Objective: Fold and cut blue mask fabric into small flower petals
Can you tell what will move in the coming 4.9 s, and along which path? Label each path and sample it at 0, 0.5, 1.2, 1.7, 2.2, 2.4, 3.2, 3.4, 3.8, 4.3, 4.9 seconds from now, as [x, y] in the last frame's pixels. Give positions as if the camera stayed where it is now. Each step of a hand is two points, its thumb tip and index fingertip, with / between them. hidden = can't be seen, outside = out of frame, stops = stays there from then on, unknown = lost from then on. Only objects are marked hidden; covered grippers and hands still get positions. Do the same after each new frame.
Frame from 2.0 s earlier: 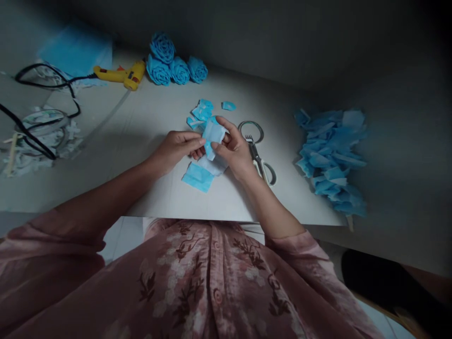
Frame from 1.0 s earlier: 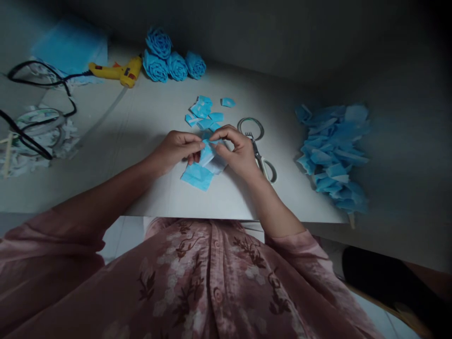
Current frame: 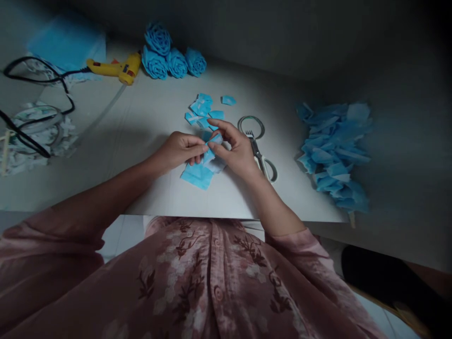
left hand: [212, 150]/[203, 158] [210, 145]/[200, 154] [212, 146]/[201, 153] [212, 143]/[202, 151] [207, 139]/[199, 147] [208, 144]/[201, 150] [206, 137]/[201, 141] [205, 136]/[201, 140] [207, 137]/[202, 143] [210, 136]/[205, 142] [206, 143]/[203, 143]
right hand: [206, 143]/[204, 123] [212, 137]/[210, 123] [213, 143]/[208, 144] [215, 142]/[205, 144] [219, 126]/[209, 125] [209, 138]/[208, 128] [208, 144]/[204, 142] [221, 124]/[213, 120] [202, 143]/[208, 145] [209, 138]/[217, 143] [206, 138]/[213, 144]

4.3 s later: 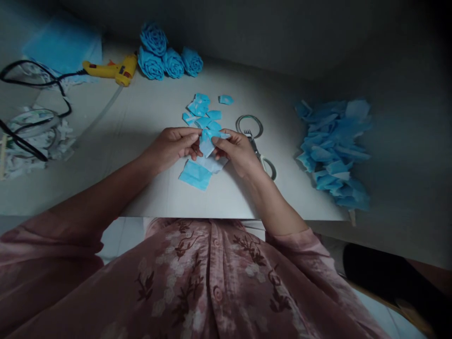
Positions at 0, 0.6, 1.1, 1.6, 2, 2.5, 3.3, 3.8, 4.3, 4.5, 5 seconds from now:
small blue mask fabric piece: [208, 141] [206, 142] [206, 143] [206, 147] [205, 146] [198, 133] [199, 130] [201, 131] [203, 133] [202, 133] [205, 144]
left hand: [207, 137]/[202, 142] [204, 144]/[201, 143] [204, 142]/[200, 143] [207, 150]/[201, 148] [203, 139]/[199, 146] [201, 138]/[194, 141] [203, 139]/[196, 141] [206, 143]/[197, 145] [207, 143]/[199, 147] [206, 144]/[199, 148] [207, 155]/[196, 156]
right hand: [206, 138]/[215, 143] [203, 138]/[211, 145] [201, 143]/[210, 146] [198, 149]/[212, 153] [199, 147]/[217, 153] [210, 138]/[209, 117] [202, 142]/[204, 144] [201, 139]/[207, 138] [201, 139]/[204, 138] [200, 140]/[203, 138] [199, 144]/[204, 140]

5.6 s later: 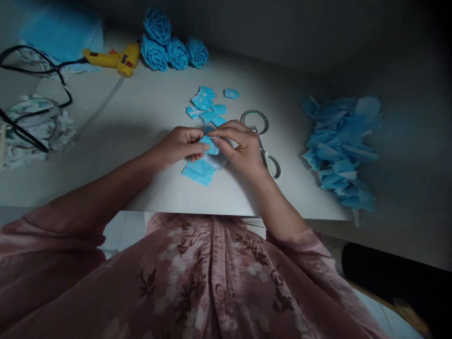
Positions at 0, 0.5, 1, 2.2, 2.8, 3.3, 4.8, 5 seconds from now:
small blue mask fabric piece: [209, 144] [210, 140] [211, 143] [209, 144] [210, 142] [207, 139] stops
left hand: [212, 150]/[200, 152] [210, 149]/[200, 151] [211, 149]/[201, 154] [216, 148]/[203, 150] [219, 142]/[203, 148] [211, 139]/[201, 145] [207, 138]/[200, 146] [207, 139]/[200, 146]
right hand: [211, 138]/[205, 138] [214, 136]/[209, 114] [212, 138]/[209, 112] [215, 138]/[199, 122] [218, 137]/[199, 126] [224, 131]/[216, 106] [216, 125]/[217, 142] [208, 133]/[214, 140]

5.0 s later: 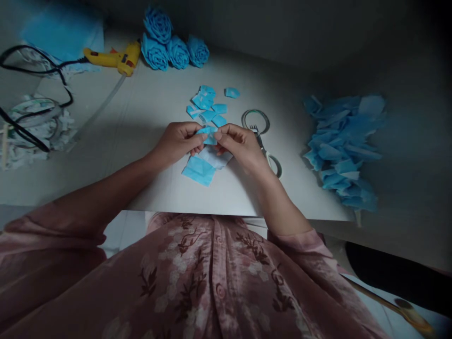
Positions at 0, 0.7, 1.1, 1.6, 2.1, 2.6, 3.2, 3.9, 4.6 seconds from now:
small white tape strip: hidden hidden hidden hidden hidden [254, 130] [267, 128] [217, 143] [211, 144]
left hand: [208, 139]/[201, 146] [211, 127]/[204, 138] [209, 125]/[203, 136] [211, 141]/[204, 142] [207, 133]/[199, 138] [208, 135]/[200, 139] [207, 138]/[202, 141] [208, 146]/[201, 148] [211, 147]/[203, 146]
right hand: [208, 132]/[215, 140] [215, 129]/[221, 139] [213, 132]/[219, 141] [209, 133]/[217, 142] [298, 90]/[287, 95] [259, 134]/[256, 136] [272, 125]/[267, 129] [224, 144]/[218, 142] [216, 146]/[209, 148]

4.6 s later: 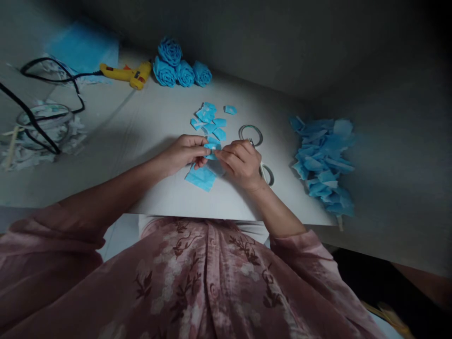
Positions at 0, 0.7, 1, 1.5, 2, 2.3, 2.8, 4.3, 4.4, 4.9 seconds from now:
left hand: [213, 155]/[206, 154] [214, 159]/[207, 159] [216, 159]/[208, 160] [214, 151]/[206, 151] [214, 144]/[207, 150] [213, 155]/[205, 155] [219, 145]/[210, 158] [211, 148]/[207, 148] stops
right hand: [217, 155]/[211, 156] [221, 152]/[216, 129] [215, 156]/[211, 134] [216, 149]/[215, 128] [217, 149]/[217, 131] [223, 144]/[217, 131] [223, 145]/[219, 129] [257, 141]/[250, 139] [253, 145]/[249, 145] [251, 142]/[247, 142]

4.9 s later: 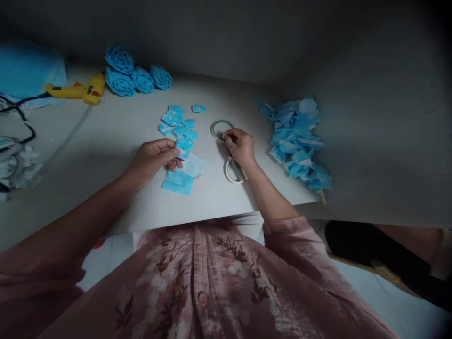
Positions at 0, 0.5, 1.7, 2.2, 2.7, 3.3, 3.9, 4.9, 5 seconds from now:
small blue mask fabric piece: [183, 149] [185, 150] [187, 150] [184, 148] [182, 154] stops
small white tape strip: [224, 136] [231, 130] [196, 146] [210, 143] [204, 149] [193, 148] [192, 151] [187, 157] [186, 157]
left hand: [183, 153]/[180, 155] [187, 154]/[180, 157] [186, 154]/[182, 158] [185, 152]/[180, 155] [182, 145]/[178, 156] [186, 159]/[181, 161] [191, 163]/[181, 166] [187, 158]/[183, 163] [185, 156]/[181, 161]
right hand: [226, 137]/[222, 138] [233, 129]/[230, 132] [199, 148]/[194, 148] [211, 136]/[197, 150] [204, 142]/[190, 151] [200, 150]/[195, 150] [197, 154]/[190, 153] [193, 154]/[187, 155] [193, 156]/[185, 156]

